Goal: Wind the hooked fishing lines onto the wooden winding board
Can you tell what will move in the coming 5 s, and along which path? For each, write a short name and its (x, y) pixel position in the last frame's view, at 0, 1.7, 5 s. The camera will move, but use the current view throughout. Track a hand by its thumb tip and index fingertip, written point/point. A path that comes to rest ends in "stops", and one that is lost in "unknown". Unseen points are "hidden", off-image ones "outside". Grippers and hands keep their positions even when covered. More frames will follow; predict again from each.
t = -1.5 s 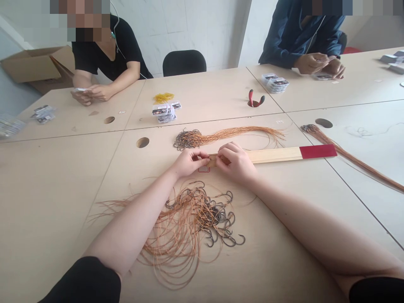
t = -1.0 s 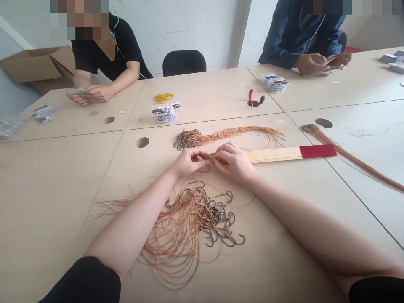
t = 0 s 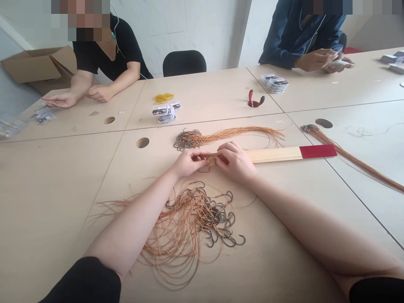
single orange fishing line with hook: (253, 200) (262, 149) (263, 150)
left hand: (210, 162)/(213, 155) (209, 162)/(209, 158) (206, 159)/(205, 157)

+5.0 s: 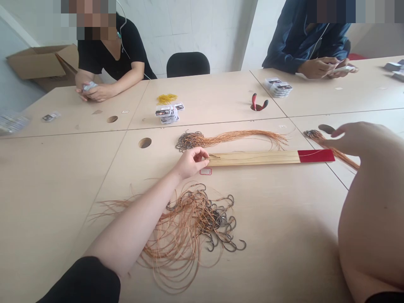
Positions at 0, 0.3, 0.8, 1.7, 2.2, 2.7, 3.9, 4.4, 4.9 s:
single orange fishing line with hook: (266, 154) (266, 153) (263, 156) (267, 159) (265, 157) (265, 159) (270, 163) (267, 162) (265, 162)
left hand: (209, 162)/(207, 159) (205, 158)/(203, 155) (203, 158)/(201, 153) (204, 158)/(203, 155) (205, 159)/(202, 157) (204, 162)/(203, 158) (205, 161)/(208, 149) (204, 165)/(209, 155) (204, 166)/(210, 154)
right hand: (306, 140)/(322, 140) (227, 158)/(225, 140) (225, 162)/(213, 152) (229, 162)/(213, 152) (223, 163)/(212, 153) (226, 164)/(212, 155) (224, 165)/(214, 155) stops

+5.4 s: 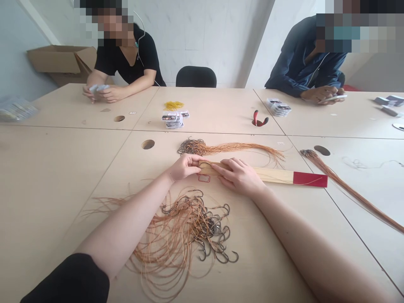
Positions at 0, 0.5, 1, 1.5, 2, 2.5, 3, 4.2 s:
single orange fishing line with hook: (263, 174) (263, 175) (264, 176) (268, 181) (267, 183) (266, 183) (266, 183) (269, 183)
left hand: (202, 171)/(211, 162) (202, 174)/(211, 165) (205, 174)/(212, 167) (210, 179)/(216, 172) (208, 180)/(215, 173) (207, 181)/(216, 174) (204, 181)/(216, 174) (209, 177)/(215, 172)
right hand: (222, 177)/(212, 165) (222, 178)/(213, 167) (220, 178)/(214, 169) (220, 174)/(218, 176) stops

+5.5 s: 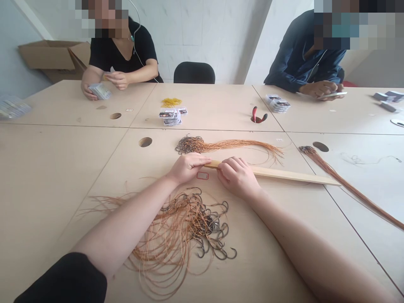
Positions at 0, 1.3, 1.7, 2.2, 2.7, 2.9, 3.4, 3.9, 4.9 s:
left hand: (205, 164)/(214, 162) (207, 174)/(209, 172) (205, 173)/(206, 176) (205, 172)/(200, 178) (205, 173)/(199, 178) (205, 173)/(198, 177) (205, 172)/(198, 175) (205, 171)/(197, 173) (206, 168)/(199, 173)
right hand: (221, 170)/(221, 172) (221, 171)/(213, 168) (220, 173)/(212, 167) (214, 179)/(211, 168) (215, 180)/(212, 172) (215, 180)/(212, 174) (215, 179)/(212, 171) (215, 177)/(213, 173) (219, 171)/(215, 175)

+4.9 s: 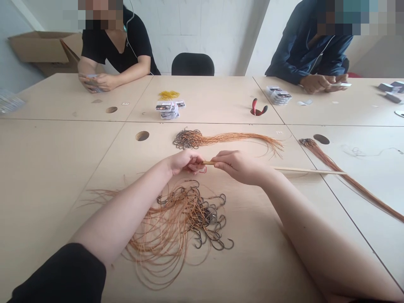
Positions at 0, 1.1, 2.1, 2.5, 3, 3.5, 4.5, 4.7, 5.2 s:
wooden winding board with red tip: (273, 168) (261, 162) stops
single orange fishing line with hook: (273, 172) (261, 169) stops
left hand: (203, 161)/(196, 167) (206, 159)/(207, 161) stops
right hand: (216, 163)/(212, 168) (213, 166)/(209, 154) stops

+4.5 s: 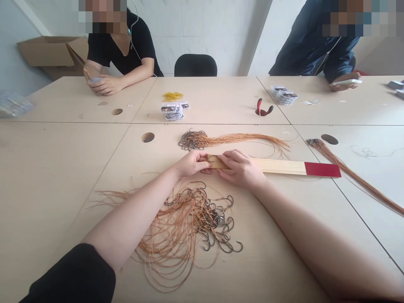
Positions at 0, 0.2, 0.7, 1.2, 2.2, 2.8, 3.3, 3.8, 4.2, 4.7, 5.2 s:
left hand: (214, 166)/(214, 164) (214, 166)/(214, 164) (214, 164)/(214, 165) (213, 164)/(213, 166) (213, 163)/(213, 164) (214, 161)/(207, 162) (214, 163)/(203, 168) (214, 162)/(204, 167) (211, 161)/(203, 160) (208, 164)/(205, 157) (209, 164)/(208, 159)

